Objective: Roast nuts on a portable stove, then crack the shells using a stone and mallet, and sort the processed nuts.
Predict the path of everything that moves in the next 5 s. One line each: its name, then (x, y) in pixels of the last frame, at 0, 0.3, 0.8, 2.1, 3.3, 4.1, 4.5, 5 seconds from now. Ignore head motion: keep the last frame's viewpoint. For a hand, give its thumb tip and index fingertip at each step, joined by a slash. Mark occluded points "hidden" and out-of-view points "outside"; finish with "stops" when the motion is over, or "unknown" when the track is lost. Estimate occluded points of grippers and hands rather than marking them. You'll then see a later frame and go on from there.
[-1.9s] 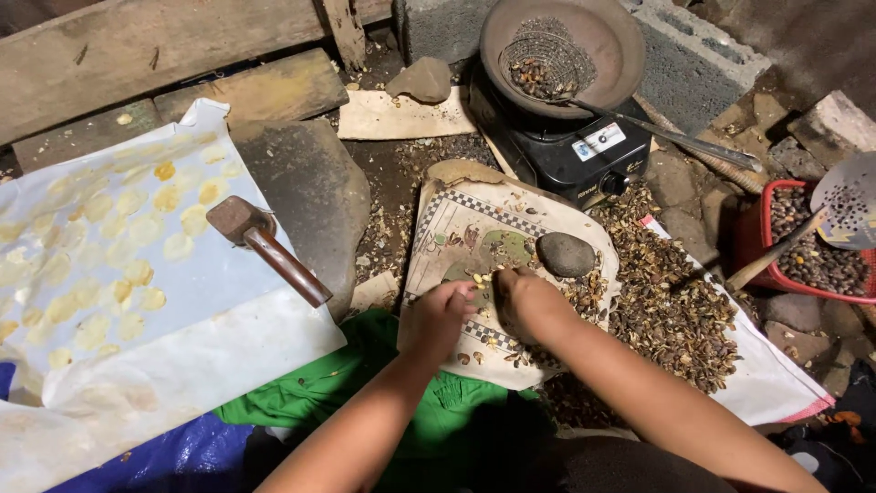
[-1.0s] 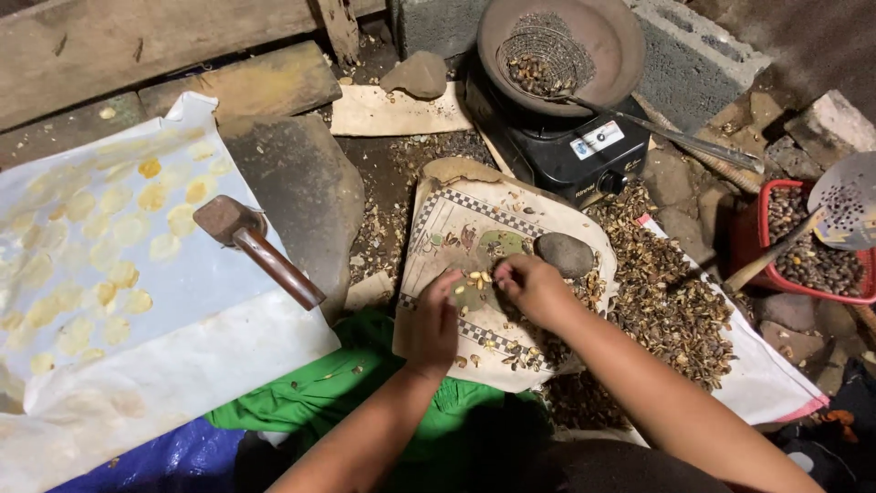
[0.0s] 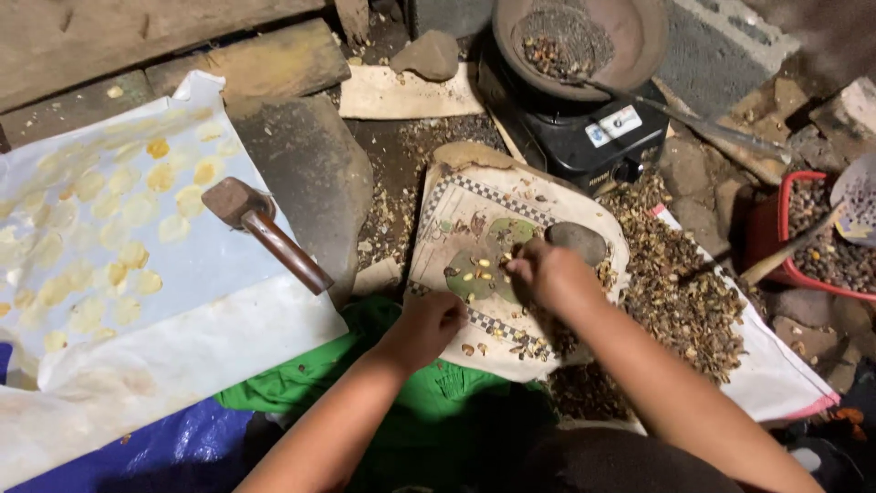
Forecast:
wooden-handled mallet: (263, 231) (263, 231) (263, 231) (263, 231) (273, 241) (228, 151) (178, 134) (211, 157)
handful of peeled yellow kernels: (479, 271) (479, 271) (473, 269) (425, 270) hidden (72, 257) stops
left hand: (459, 320)/(460, 323) (434, 272)/(442, 285) (462, 271)/(464, 270) (434, 236)/(441, 245) (129, 233)/(133, 219) (158, 255)/(149, 245) (229, 218)/(224, 191) (172, 259)/(141, 232)
right hand: (513, 268)/(515, 267) (477, 312)/(475, 304) (513, 269)/(508, 272) (467, 241)/(465, 217) (281, 254)/(303, 236) (230, 170)/(277, 155) (200, 165)/(237, 156) (213, 182)/(267, 166)

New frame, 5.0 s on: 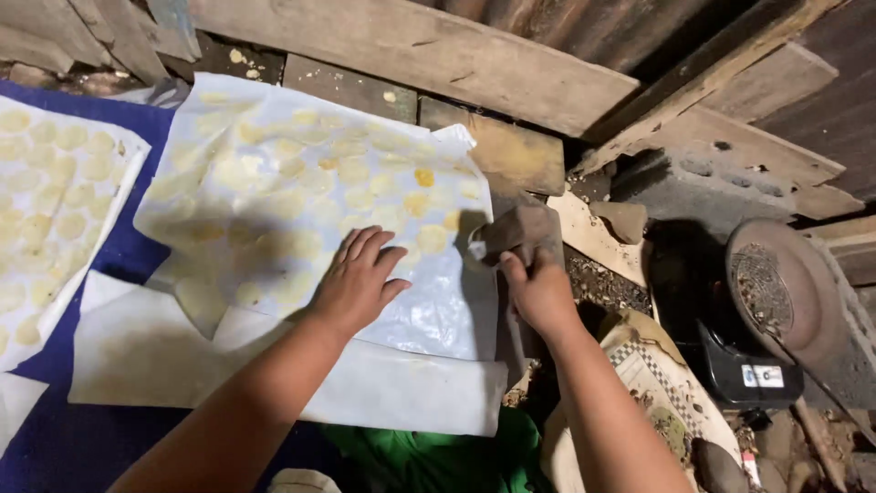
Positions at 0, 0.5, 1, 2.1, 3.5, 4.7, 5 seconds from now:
wooden-handled mallet: (523, 244) (504, 244) (504, 250) (545, 239) (464, 265) (433, 303) (442, 272)
handful of peeled yellow kernels: (359, 250) (359, 250) (359, 250) (359, 250) (348, 259) (335, 262) (331, 262)
left hand: (405, 287)/(402, 252) (404, 281)/(409, 276) (406, 325)/(409, 306) (436, 276)/(438, 255) (354, 270)/(347, 250) (354, 279)/(349, 260) (331, 274)/(331, 263)
right hand: (502, 258)/(527, 260) (490, 260)/(520, 261) (489, 274)/(511, 280) (513, 269)/(525, 277) (459, 294)/(482, 298) (423, 319)/(451, 316) (423, 304)/(454, 304)

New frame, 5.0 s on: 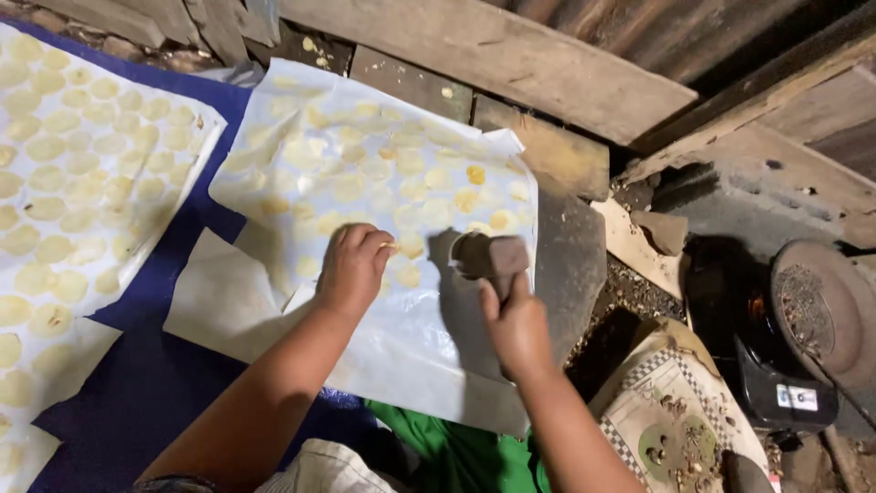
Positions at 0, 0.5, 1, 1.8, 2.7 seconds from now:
wooden-handled mallet: (498, 267) (495, 278) (449, 282) (452, 270) (544, 275)
plastic sheet with flattened yellow chips: (383, 219) (383, 219) (383, 219) (378, 232) (432, 190)
left hand: (390, 260)/(392, 249) (417, 275)/(413, 265) (378, 272)/(373, 262) (379, 253)/(365, 222) (463, 227)/(454, 191)
right hand: (477, 296)/(503, 300) (473, 301)/(488, 294) (444, 293)/(471, 294) (444, 288)/(468, 294) (525, 292)/(543, 300)

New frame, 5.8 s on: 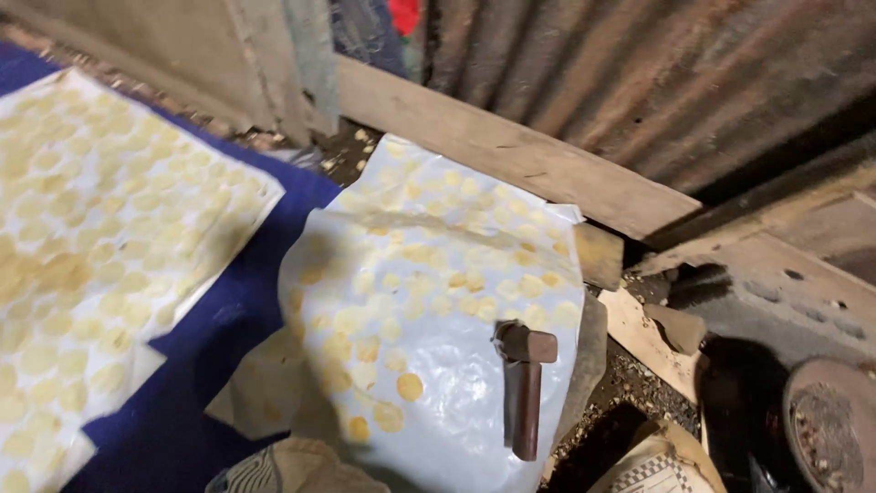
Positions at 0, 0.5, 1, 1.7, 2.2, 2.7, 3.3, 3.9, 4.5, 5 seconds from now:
scoop of roasted brown nuts: (821, 445) (821, 445) (821, 445) (821, 445) (821, 445) (858, 444) outside outside outside outside

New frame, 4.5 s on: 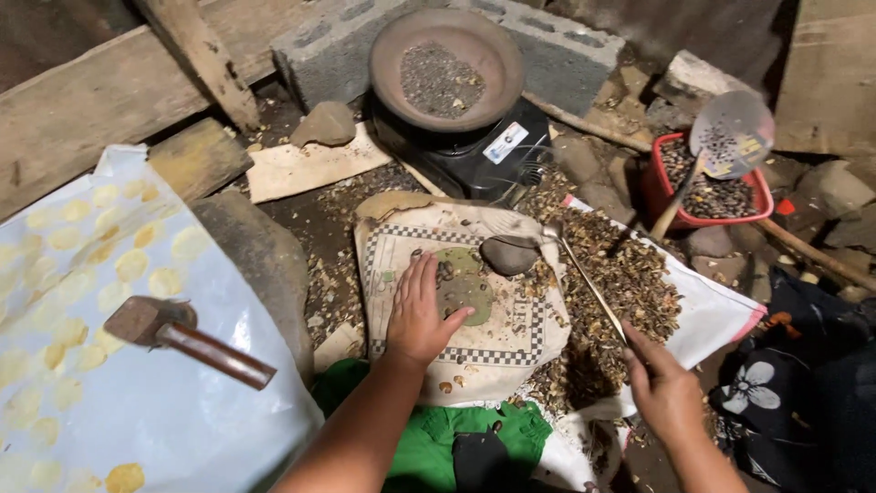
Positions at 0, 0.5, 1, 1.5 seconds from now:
long-handled wire mesh strainer: (554, 238) (596, 301) stops
perforated metal skimmer with wooden handle: (713, 151) (713, 151) (731, 125) (498, 53)
right hand: (631, 359)/(626, 328) (651, 330)/(651, 348) (680, 197)/(671, 204) (548, 129)/(542, 108)

